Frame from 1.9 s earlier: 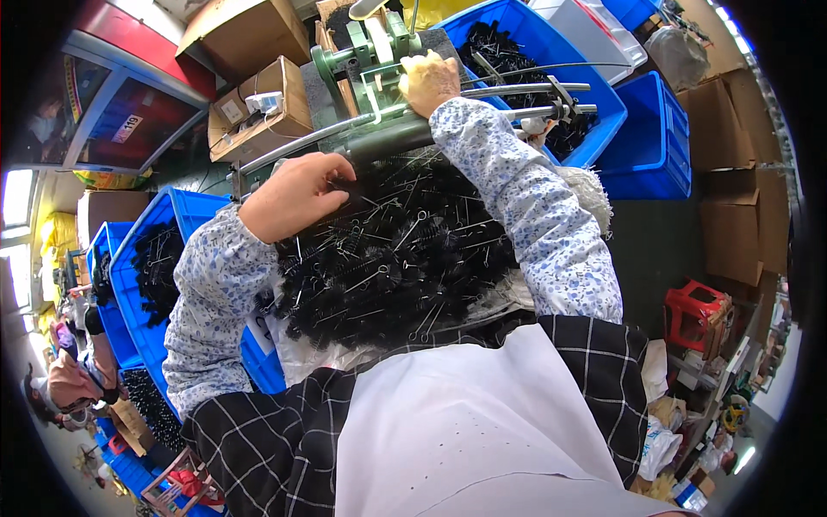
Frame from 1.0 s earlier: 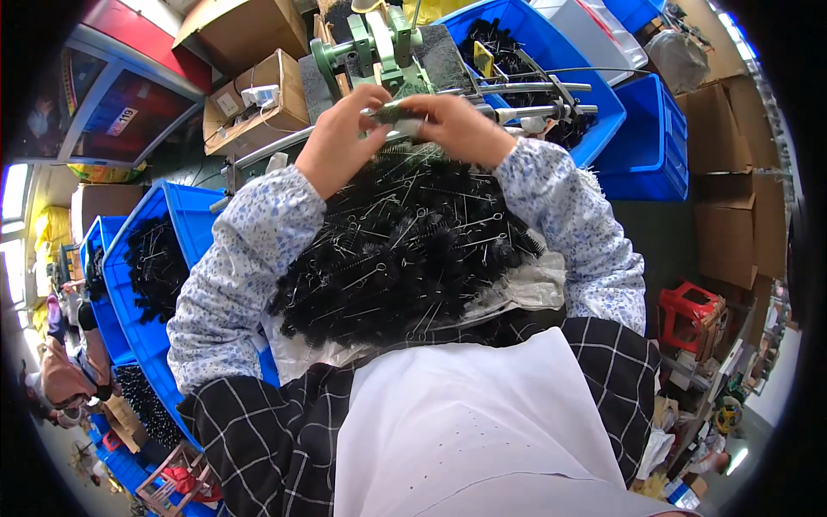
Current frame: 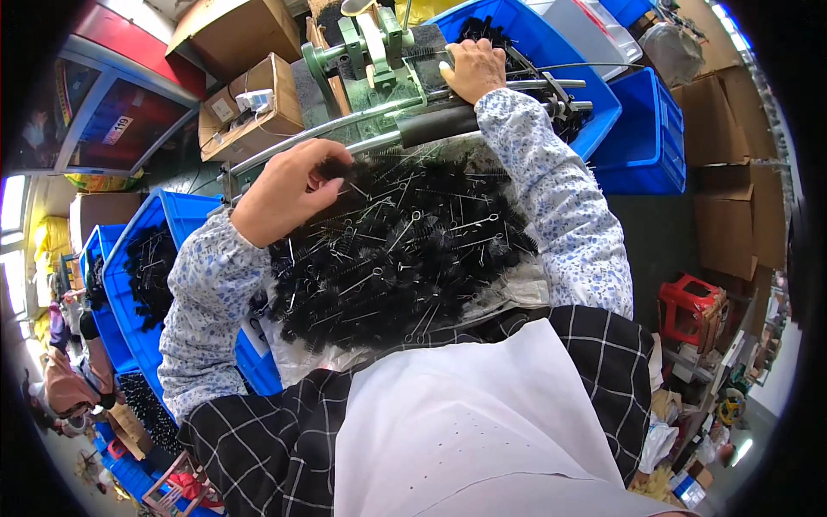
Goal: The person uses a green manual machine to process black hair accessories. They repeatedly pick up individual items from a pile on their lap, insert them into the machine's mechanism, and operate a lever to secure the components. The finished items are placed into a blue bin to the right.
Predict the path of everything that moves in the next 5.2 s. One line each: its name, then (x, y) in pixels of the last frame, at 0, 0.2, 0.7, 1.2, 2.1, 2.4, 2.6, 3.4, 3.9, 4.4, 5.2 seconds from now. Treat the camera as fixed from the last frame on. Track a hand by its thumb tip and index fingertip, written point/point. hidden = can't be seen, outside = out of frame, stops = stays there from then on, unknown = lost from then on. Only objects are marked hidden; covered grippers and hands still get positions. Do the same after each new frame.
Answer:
machine lever bar with black grip: (437, 125) (417, 130) (426, 127) (435, 127) (425, 128) (428, 127) (417, 130) (406, 131) (426, 127) (448, 123) (433, 126)
black bristle wire brush: (424, 54) (406, 60) (412, 58) hidden hidden hidden hidden hidden hidden hidden hidden
black bristle wire brush: (335, 169) (333, 166) (320, 150) (379, 120) (406, 58) (416, 55) (405, 59) (395, 59) (413, 55) hidden hidden
black bristle wire brush: hidden hidden hidden hidden hidden hidden hidden (357, 183) (334, 166) (373, 131) (410, 56)
left hand: (336, 183)/(344, 159) (333, 182)/(342, 157) (320, 160)/(325, 138) (382, 132)/(382, 108) (368, 185)/(372, 157) (358, 188)/(377, 156) (356, 191)/(372, 160) (343, 215)/(345, 182) (337, 188)/(337, 165) (366, 148)/(363, 130) (375, 194)/(372, 159)
right hand: (444, 65)/(449, 49) (427, 67)/(431, 59) (432, 65)/(434, 54) (461, 50)/(461, 42) (424, 57)/(414, 52) (432, 63)/(440, 51) (426, 69)/(430, 57) (417, 67)/(422, 60) (433, 64)/(438, 57) (495, 31)/(490, 23) (428, 59)/(421, 52)

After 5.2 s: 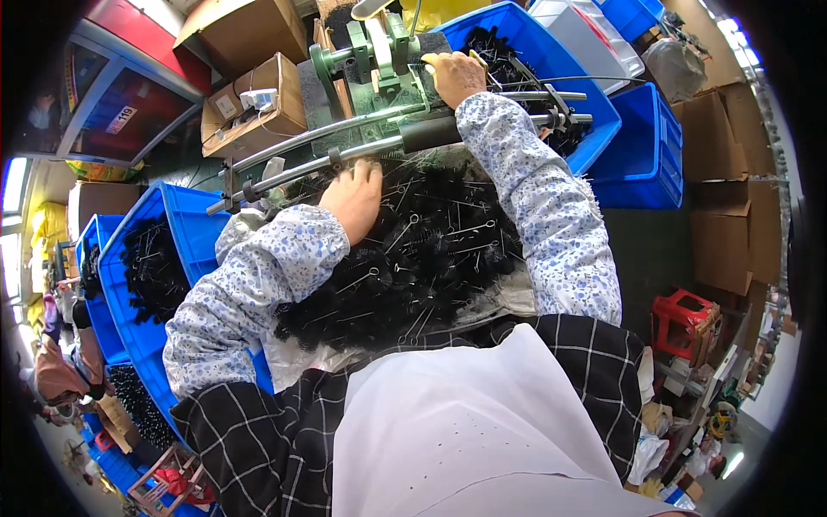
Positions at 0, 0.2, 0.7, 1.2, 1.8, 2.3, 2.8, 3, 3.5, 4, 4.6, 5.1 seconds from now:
machine lever bar with black grip: (434, 133) (436, 133) (431, 133) (403, 138) (444, 129) (444, 129) (438, 133) (437, 134) (437, 133) (437, 133) (384, 142) (443, 129)
black bristle wire brush: (415, 63) (413, 62) (422, 63) (395, 68) hidden hidden hidden hidden hidden hidden hidden hidden
black bristle wire brush: hidden hidden hidden hidden (369, 125) (382, 97) (416, 63) (415, 64) (414, 63) (417, 62) (381, 72) (429, 62)
black bristle wire brush: hidden hidden hidden hidden hidden hidden hidden hidden hidden (347, 174) (323, 153) (340, 140)
left hand: (374, 198)/(373, 162) (371, 191)/(364, 156) (353, 211)/(339, 199) (337, 206)/(338, 191) (369, 155)/(368, 169) (382, 164)/(386, 167) (347, 201)/(351, 185) (351, 203)/(353, 185) (341, 201)/(342, 178) (345, 191)/(351, 161) (326, 171)/(328, 138) (338, 150)/(335, 126)
right hand: (432, 66)/(426, 59) (429, 64)/(422, 56) (441, 76)/(446, 65) (418, 75)/(423, 69) (489, 45)/(484, 31) (400, 105)/(383, 87) (435, 67)/(426, 62) (437, 67)/(428, 62) (434, 65)/(425, 60) (436, 70)/(432, 52) (401, 81)/(406, 72) (454, 55)/(449, 50)

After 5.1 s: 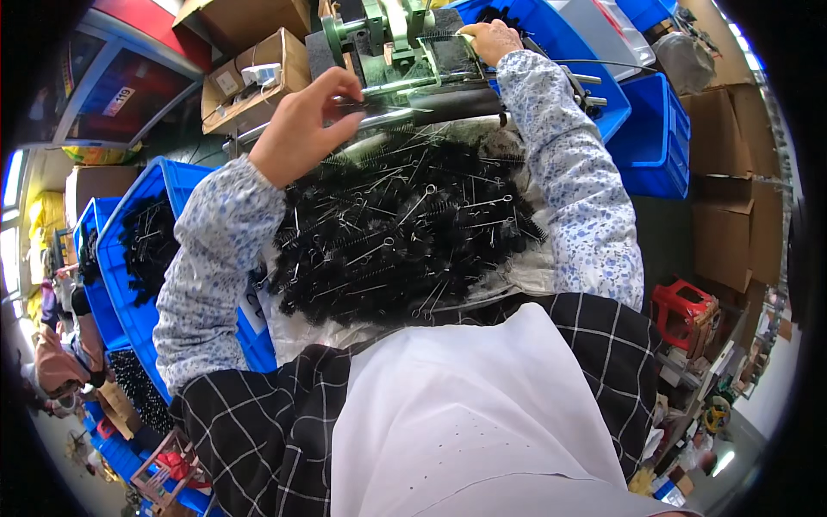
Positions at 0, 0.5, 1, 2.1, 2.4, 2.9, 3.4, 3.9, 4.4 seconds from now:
machine lever bar with black grip: (455, 105) (445, 112) (442, 108) (408, 115) (450, 105) (446, 114) (442, 110) (445, 110) (402, 117)
black bristle wire brush: (355, 110) (396, 91) (427, 40) (405, 43) (442, 36) hidden hidden hidden hidden
black bristle wire brush: hidden hidden hidden (346, 120) (367, 111) (402, 81) (428, 40) (438, 38) (397, 44)
left hand: (354, 120)/(351, 95) (396, 114)/(390, 92) (368, 168)/(380, 143) (354, 133)/(359, 109) (356, 122)/(368, 99) (402, 93)/(405, 69) (363, 186)/(375, 165) (362, 157)/(366, 142) (357, 141)/(367, 126)
right hand: (469, 32)/(463, 26) (420, 85)/(415, 83) (443, 42)/(438, 34) (426, 51)/(431, 45) (465, 35)/(463, 29) (423, 85)/(411, 71) (444, 44)/(438, 36) (455, 51)/(466, 37) (416, 55)/(420, 43)

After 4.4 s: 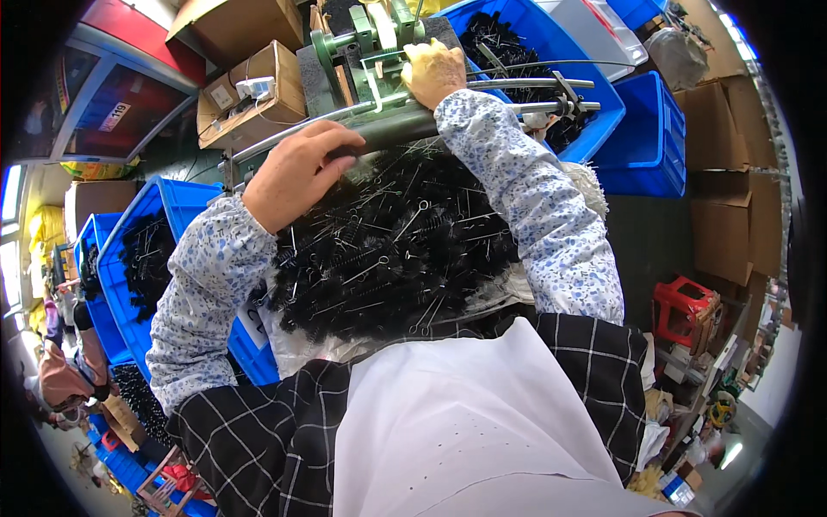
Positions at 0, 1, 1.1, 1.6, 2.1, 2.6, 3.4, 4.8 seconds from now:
machine lever bar with black grip: (394, 131) (436, 120) (437, 120) (431, 121) (435, 121) (401, 127) (431, 127) (402, 127)
black bristle wire brush: (344, 153) (422, 52) (425, 51) (411, 52) (424, 50) (394, 55) hidden hidden
black bristle wire brush: hidden hidden hidden hidden (337, 182) (349, 161) (382, 110) (397, 53)
left hand: (348, 160)/(357, 145) (353, 160)/(353, 141) (351, 183)/(350, 168) (344, 224)/(339, 206) (336, 192)/(332, 172) (343, 170)/(353, 149) (385, 129)/(381, 106) (316, 175)/(309, 161)
right hand: (405, 67)/(409, 54) (432, 67)/(423, 57) (437, 62)/(428, 52) (429, 54)/(420, 46) (442, 59)/(448, 43) (416, 63)/(419, 53) (403, 103)/(394, 100) (415, 65)/(421, 56)

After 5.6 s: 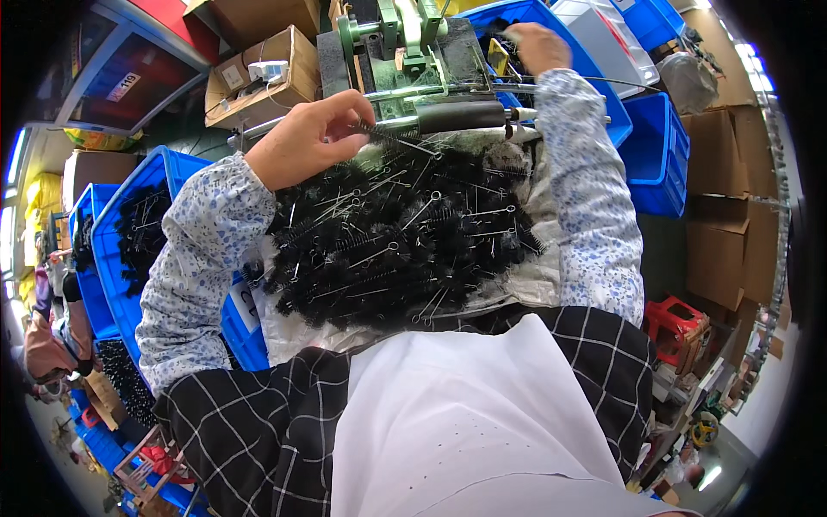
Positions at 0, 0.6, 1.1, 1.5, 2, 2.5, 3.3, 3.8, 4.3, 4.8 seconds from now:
machine lever bar with black grip: (460, 116) (451, 116) (451, 117) (450, 118) (422, 121) (457, 116) (454, 117) (453, 118) (450, 118) (406, 122)
black bristle wire brush: (379, 133) (436, 46) (438, 47) (435, 46) (422, 48) (446, 46) hidden hidden hidden hidden
black bristle wire brush: hidden hidden (304, 183) (307, 179) (283, 172) (250, 163) (423, 61) (438, 49) (446, 47) (407, 49)
black bristle wire brush: hidden hidden hidden hidden hidden hidden hidden (298, 214) (295, 201) (323, 166)
left hand: (361, 139)/(365, 122) (315, 171)/(300, 157) (300, 197)/(295, 175) (297, 195)/(298, 171) (274, 180)/(288, 166) (230, 169)/(235, 150) (324, 166)/(324, 140) (295, 230)/(299, 207) (303, 213)/(308, 196) (313, 175)/(329, 159)
right hand: (514, 33)/(510, 28) (455, 56)/(445, 51) (453, 50)/(450, 45) (451, 50)/(442, 40) (439, 61)/(446, 53) (470, 50)/(474, 47) (442, 67)/(433, 58) (463, 54)/(450, 43) (464, 57)/(469, 40) (430, 60)/(434, 55)

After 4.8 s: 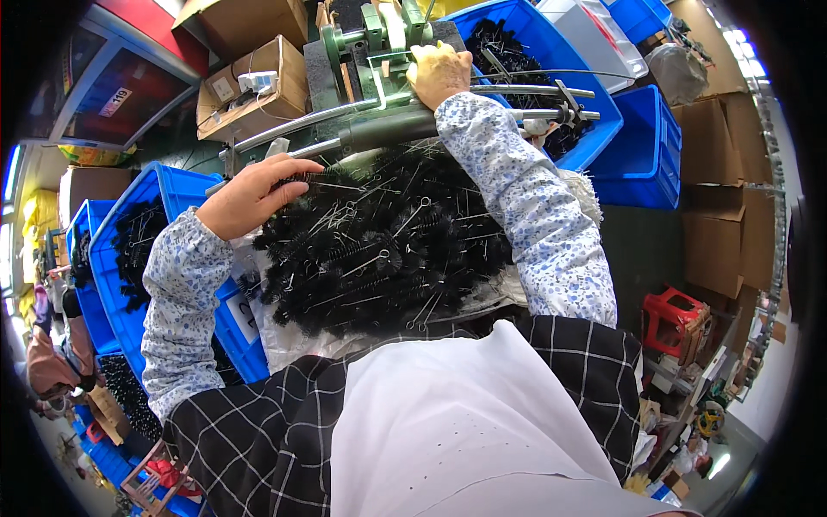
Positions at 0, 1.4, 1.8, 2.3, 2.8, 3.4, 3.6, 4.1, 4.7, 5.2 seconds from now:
machine lever bar with black grip: (393, 129) (441, 121) (442, 121) (415, 126) (436, 121) (434, 123) (434, 123) (437, 122) (438, 124) (421, 124)
black bristle wire brush: (310, 178) (425, 50) (420, 50) (407, 54) (425, 51) hidden hidden hidden hidden hidden
black bristle wire brush: hidden (295, 244) (290, 208) (275, 181) (271, 153) (387, 97) (411, 86) (423, 52) (429, 50) (412, 52)
black bristle wire brush: hidden hidden hidden hidden hidden hidden hidden (310, 219) (280, 167) (294, 156)
left hand: (300, 188)/(316, 171) (292, 257)/(306, 229) (294, 219)/(289, 200) (290, 185)/(286, 176) (272, 166)/(281, 144) (369, 125)/(370, 105) (347, 149)/(341, 105) (307, 230)/(313, 204) (290, 176)/(282, 158) (281, 168)/(283, 144)
right hand: (414, 66)/(418, 60) (444, 55)/(437, 47) (436, 53)/(430, 42) (428, 62)/(434, 55) (444, 59)/(450, 53) (426, 91)/(419, 76) (414, 86)/(409, 79) (438, 56)/(435, 53) (445, 63)/(452, 51) (433, 62)/(439, 54)

